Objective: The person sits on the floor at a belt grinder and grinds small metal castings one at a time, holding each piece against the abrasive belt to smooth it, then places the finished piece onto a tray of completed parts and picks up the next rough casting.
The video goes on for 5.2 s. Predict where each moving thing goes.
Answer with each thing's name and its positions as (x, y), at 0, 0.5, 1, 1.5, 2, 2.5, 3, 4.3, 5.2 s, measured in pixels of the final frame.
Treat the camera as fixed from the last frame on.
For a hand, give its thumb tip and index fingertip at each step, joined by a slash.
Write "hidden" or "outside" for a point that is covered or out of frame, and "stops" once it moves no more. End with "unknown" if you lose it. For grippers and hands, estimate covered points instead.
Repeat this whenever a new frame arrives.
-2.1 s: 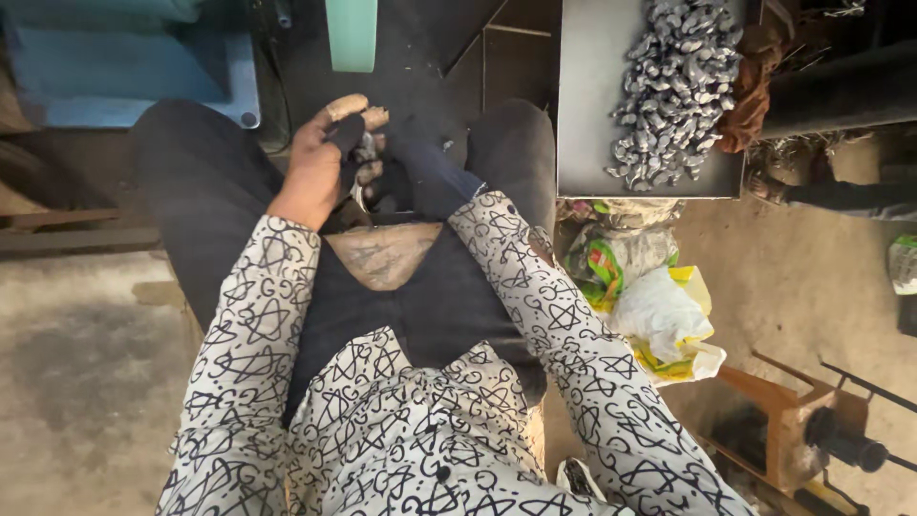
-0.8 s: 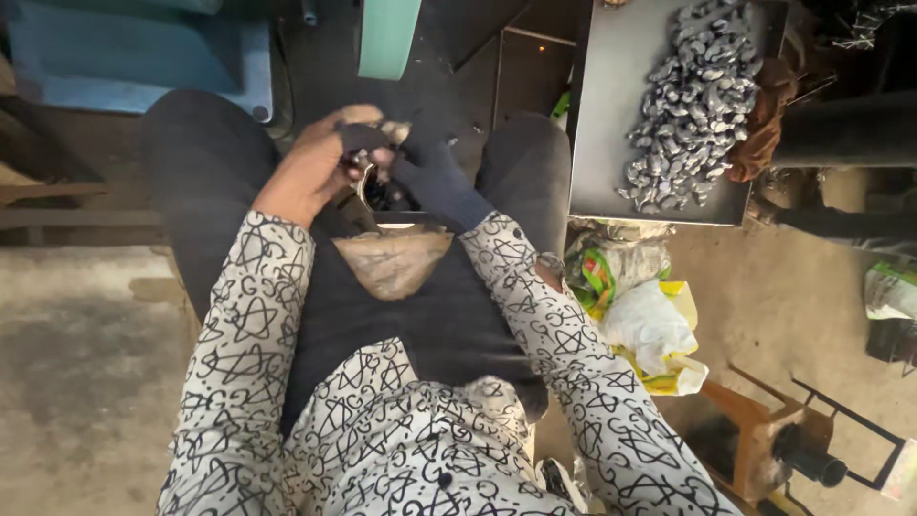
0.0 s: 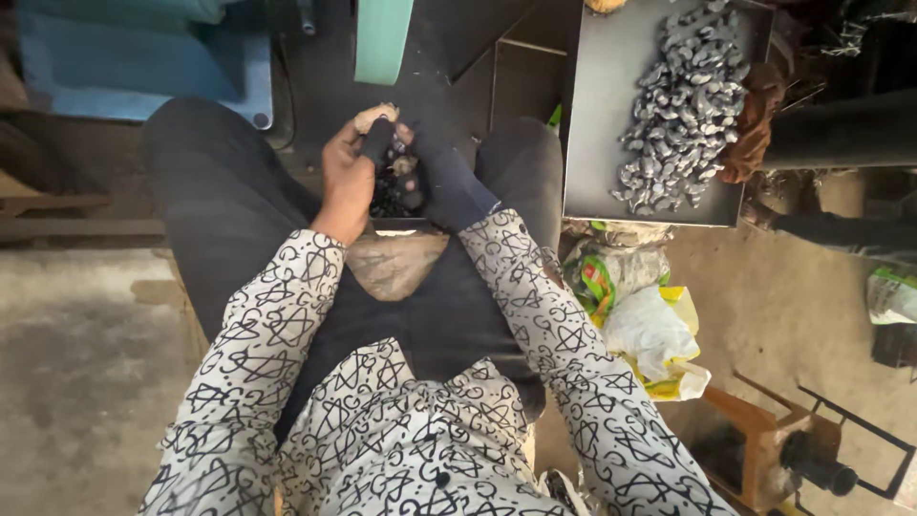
small metal casting: (394, 140) (397, 100) (382, 115) (386, 126) hidden hidden hidden hidden hidden
small metal casting: hidden hidden hidden hidden hidden hidden hidden (369, 144) (392, 133)
handful of metal castings: hidden hidden hidden hidden (694, 22) (664, 35) (626, 49) hidden hidden
left hand: (384, 128)/(392, 119) (368, 120)/(382, 107) (381, 139)/(385, 105) (377, 145)/(387, 116) (372, 214)/(386, 170) (358, 228)/(361, 186) (372, 211)/(380, 173) (360, 126)/(370, 120) (370, 135)/(381, 119)
right hand: (405, 128)/(399, 146) (403, 99)/(402, 92) (398, 130)/(395, 130) (399, 146)/(402, 124) (675, 21)/(719, 8) (672, 19)/(701, 13) (610, 53)/(632, 40) (377, 156)/(369, 165) (383, 145)/(396, 124)

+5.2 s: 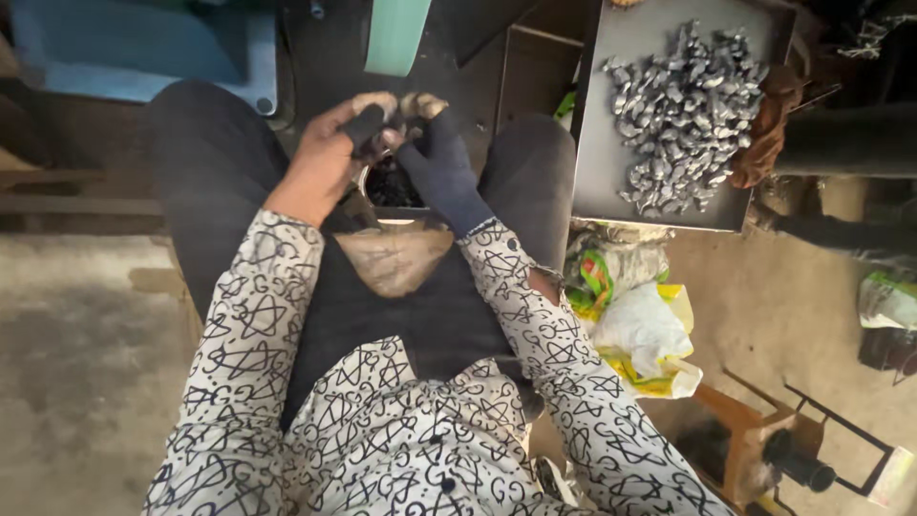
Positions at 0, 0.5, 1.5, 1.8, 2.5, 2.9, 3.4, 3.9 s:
small metal casting: (400, 125) (412, 84) (412, 100) (387, 82) hidden hidden hidden hidden
small metal casting: hidden hidden hidden hidden hidden (397, 137) (391, 95) (400, 120)
left hand: (377, 126)/(389, 110) (401, 115)/(414, 89) (396, 130)/(405, 94) (387, 98)/(395, 94) (459, 232)/(470, 190) (394, 131)/(394, 102) (383, 105)/(396, 95) (374, 121)/(383, 109)
right hand: (389, 137)/(403, 115) (425, 83)/(412, 84) (425, 108)/(416, 111) (397, 115)/(389, 125) (603, 64)/(603, 55) (400, 127)/(394, 135) (400, 97)/(390, 109) (397, 139)/(407, 124)

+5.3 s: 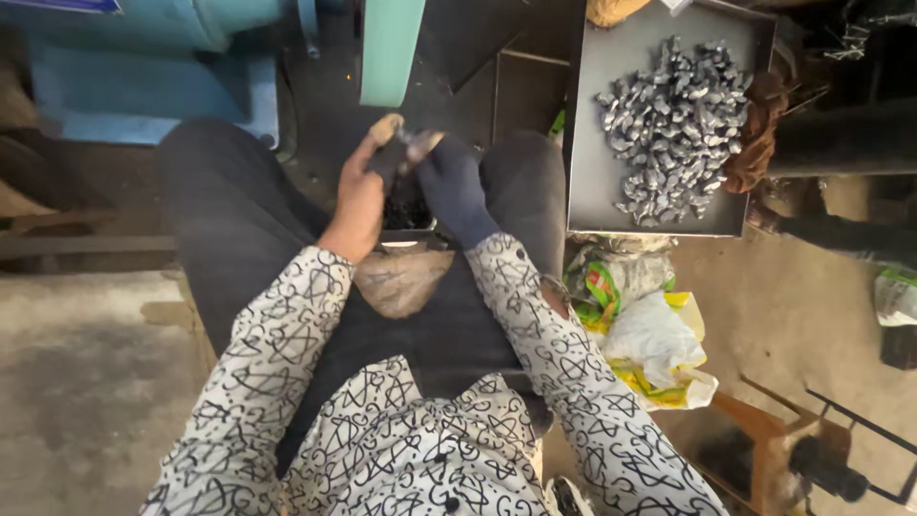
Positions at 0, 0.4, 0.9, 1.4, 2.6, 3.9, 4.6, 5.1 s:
small metal casting: (403, 136) (377, 117) hidden hidden hidden hidden hidden hidden
small metal casting: hidden hidden hidden (356, 177) (382, 141) (415, 112) (400, 151) hidden
small metal casting: hidden hidden hidden (579, 132) (579, 132) (579, 132) (579, 132) (592, 119)
left hand: (393, 152)/(400, 123) (379, 132)/(384, 121) (398, 240)/(419, 195) (344, 151)/(351, 145) (373, 149)/(385, 140) (392, 141)/(403, 119) (393, 184)/(398, 140) (404, 214)/(424, 174)
right hand: (417, 147)/(416, 142) (389, 146)/(389, 143) (598, 88)/(600, 72) (375, 179)/(378, 176) (387, 156)/(395, 145) (431, 115)/(421, 108) (440, 151)/(446, 128) (568, 134)/(576, 106)

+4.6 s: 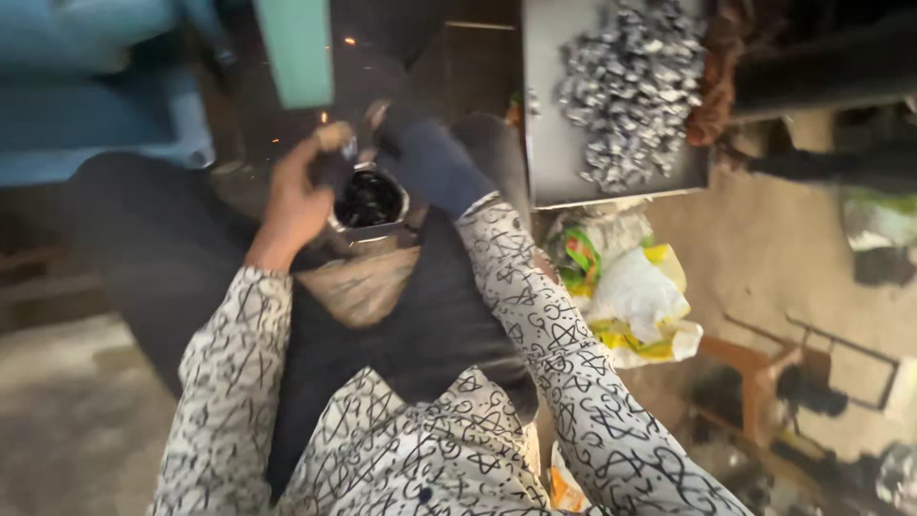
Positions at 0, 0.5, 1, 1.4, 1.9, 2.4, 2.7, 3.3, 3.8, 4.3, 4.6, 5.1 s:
small metal casting: (533, 103) (544, 89) (323, 180) (322, 121) (325, 169) (351, 147) (334, 148) (329, 118) (368, 178) hidden hidden hidden
small metal casting: hidden hidden hidden hidden hidden hidden hidden hidden hidden (356, 148) (320, 181) (332, 123)
left hand: (346, 184)/(345, 137) (365, 212)/(380, 168) (311, 151)/(315, 134) (310, 124)/(326, 113) (310, 149)/(315, 129) (340, 143)/(342, 119) (320, 145)/(328, 124) (330, 137)/(336, 120) (346, 207)/(354, 158) (332, 156)/(329, 131) (309, 149)/(314, 138) (321, 144)/(332, 121)
right hand: (392, 142)/(394, 117) (522, 107)/(527, 76) (334, 162)/(329, 170) (337, 115)/(324, 126) (342, 153)/(331, 147) (364, 130)/(354, 141) (342, 138)/(349, 127) (345, 142)/(341, 150) (460, 99)/(472, 67) (370, 146)/(389, 120) (337, 176)/(330, 180) (348, 129)/(336, 133)

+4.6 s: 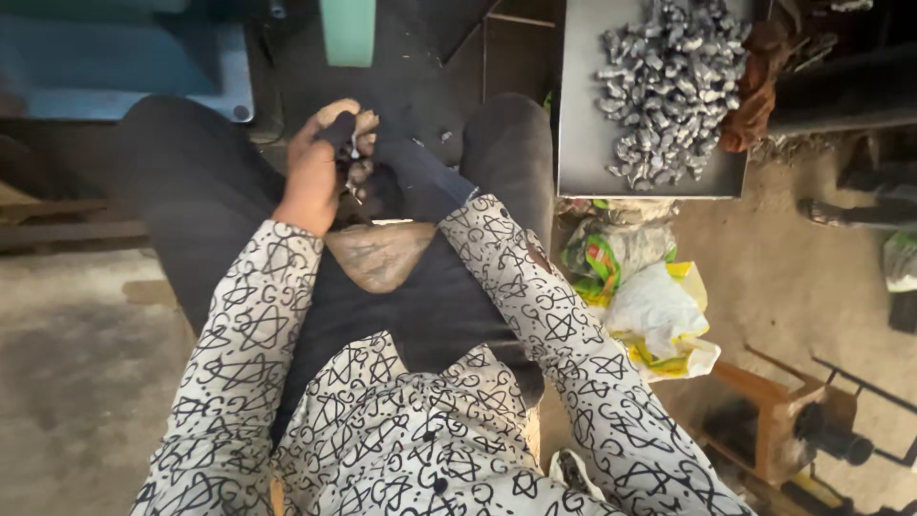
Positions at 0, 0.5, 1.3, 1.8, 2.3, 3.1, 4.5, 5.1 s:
small metal casting: (351, 148) (369, 90) (364, 95) (382, 113) (379, 78) (377, 113) hidden hidden
small metal casting: hidden hidden hidden hidden hidden hidden (365, 89) (364, 111)
left hand: (344, 113)/(349, 105) (356, 110)/(368, 89) (351, 113)/(359, 84) (366, 111)/(374, 99) (359, 100)/(370, 80) (370, 144)/(377, 104) (351, 91)/(369, 79) (342, 124)/(344, 89)
right hand: (367, 145)/(360, 149) (383, 98)/(372, 101) (382, 98)/(375, 109) (392, 110)/(385, 126) (393, 66)/(384, 70) (427, 88)/(433, 69) (366, 107)/(363, 108) (376, 114)/(371, 106)

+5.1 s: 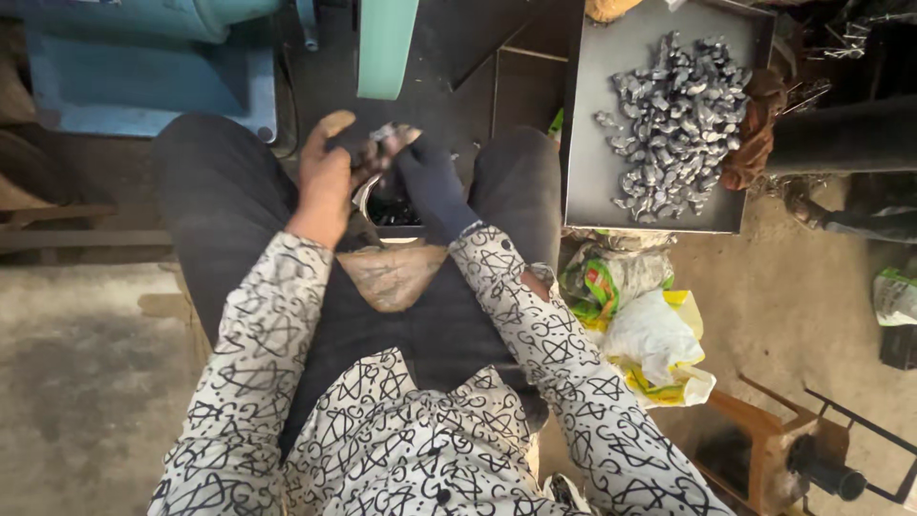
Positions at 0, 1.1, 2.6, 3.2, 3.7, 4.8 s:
small metal casting: (381, 136) (402, 105) hidden hidden hidden hidden
small metal casting: hidden hidden (379, 161) (383, 111) (371, 150) (404, 104)
left hand: (360, 148)/(364, 115) (384, 124)/(401, 111) (366, 148)/(369, 128) (384, 124)/(395, 107) (351, 144)/(360, 120) (383, 124)/(401, 113)
right hand: (393, 140)/(388, 131) (423, 100)/(413, 99) (381, 149)/(382, 158) (386, 115)/(376, 126) (380, 145)/(375, 147) (419, 102)/(411, 103)

